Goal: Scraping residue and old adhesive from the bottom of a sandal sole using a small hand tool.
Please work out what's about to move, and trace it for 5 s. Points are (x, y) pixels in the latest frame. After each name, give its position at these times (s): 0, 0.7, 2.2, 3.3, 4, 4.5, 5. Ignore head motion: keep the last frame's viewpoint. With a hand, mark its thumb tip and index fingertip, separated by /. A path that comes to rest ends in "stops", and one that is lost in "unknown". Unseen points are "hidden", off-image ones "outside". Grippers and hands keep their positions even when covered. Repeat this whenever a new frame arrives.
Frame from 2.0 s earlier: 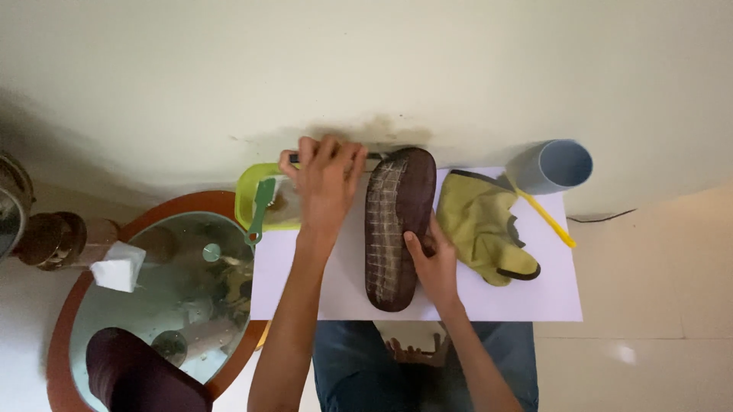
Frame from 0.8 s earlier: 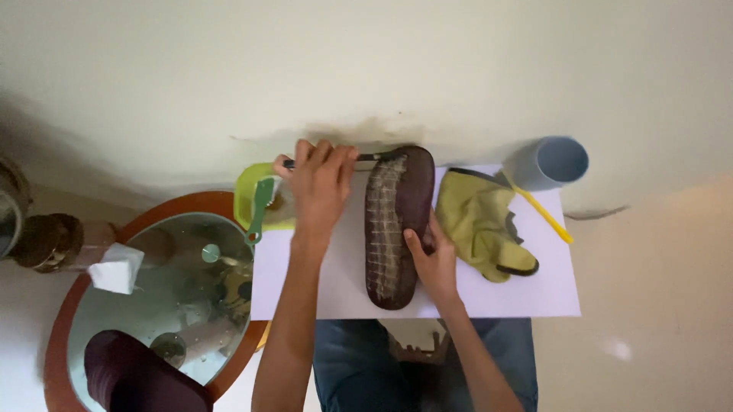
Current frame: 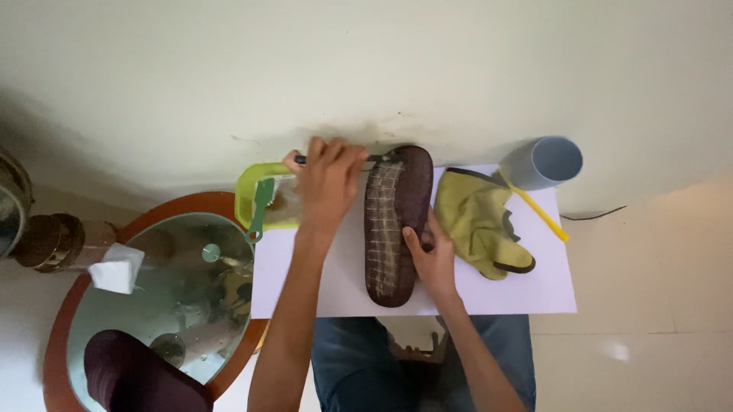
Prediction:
black toothbrush: (347, 158) (348, 165) (344, 166) (348, 175) (339, 169) (343, 168) (348, 173)
left hand: (364, 156)/(364, 161) (361, 158)/(358, 173) (351, 160)/(354, 171) (361, 171)/(358, 184) (349, 164)/(347, 174) (354, 165)/(348, 179) (361, 166)/(352, 190)

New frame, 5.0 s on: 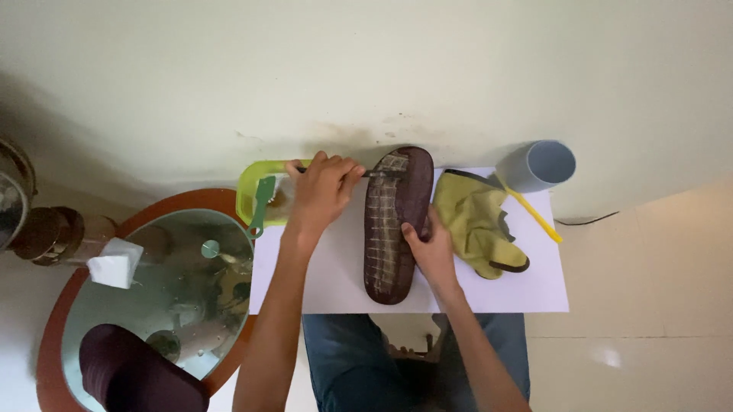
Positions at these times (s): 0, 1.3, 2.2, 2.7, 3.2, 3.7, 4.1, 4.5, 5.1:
left hand: (362, 165)/(352, 189) (361, 173)/(344, 191) (362, 172)/(346, 189) (368, 170)/(353, 187) (358, 157)/(342, 175) (357, 167)/(338, 186) (360, 160)/(341, 178) (365, 164)/(345, 184) (361, 176)/(339, 198)

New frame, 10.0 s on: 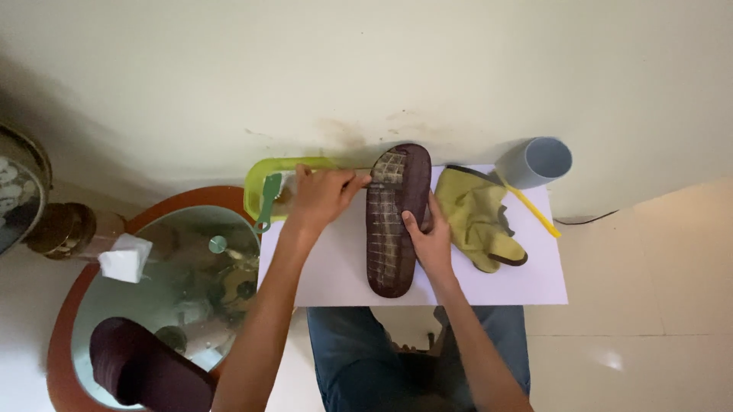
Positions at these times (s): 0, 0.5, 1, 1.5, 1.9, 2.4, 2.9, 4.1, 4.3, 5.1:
left hand: (365, 179)/(349, 196) (364, 177)/(346, 197) (354, 187)/(335, 201) (365, 183)/(345, 200) (360, 189)/(339, 208) (363, 175)/(343, 196) (363, 189)/(341, 205) (370, 180)/(342, 194) (384, 190)/(354, 202) (371, 188)/(339, 202)

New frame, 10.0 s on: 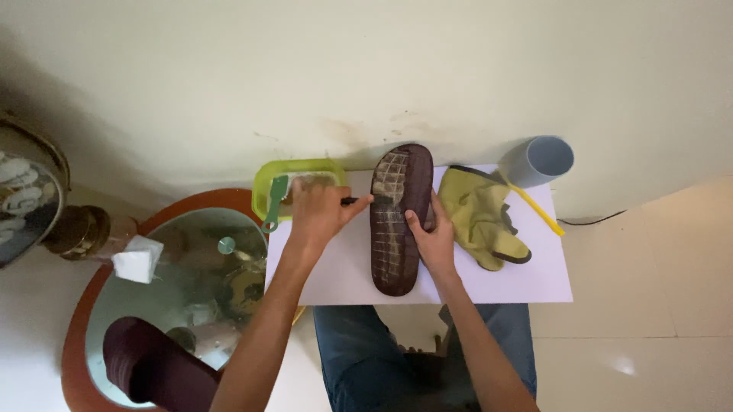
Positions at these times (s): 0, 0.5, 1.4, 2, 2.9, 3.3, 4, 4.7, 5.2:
black toothbrush: (346, 200) (358, 199) (349, 195) (348, 200) (354, 203) (353, 202) (353, 213) (357, 210) (361, 224)
left hand: (372, 198)/(347, 206) (383, 196)/(363, 205) (375, 192)/(352, 202) (374, 196)/(351, 201) (379, 203)/(355, 210) (375, 198)/(352, 209) (377, 210)/(354, 216) (379, 207)/(358, 217) (385, 220)/(365, 227)

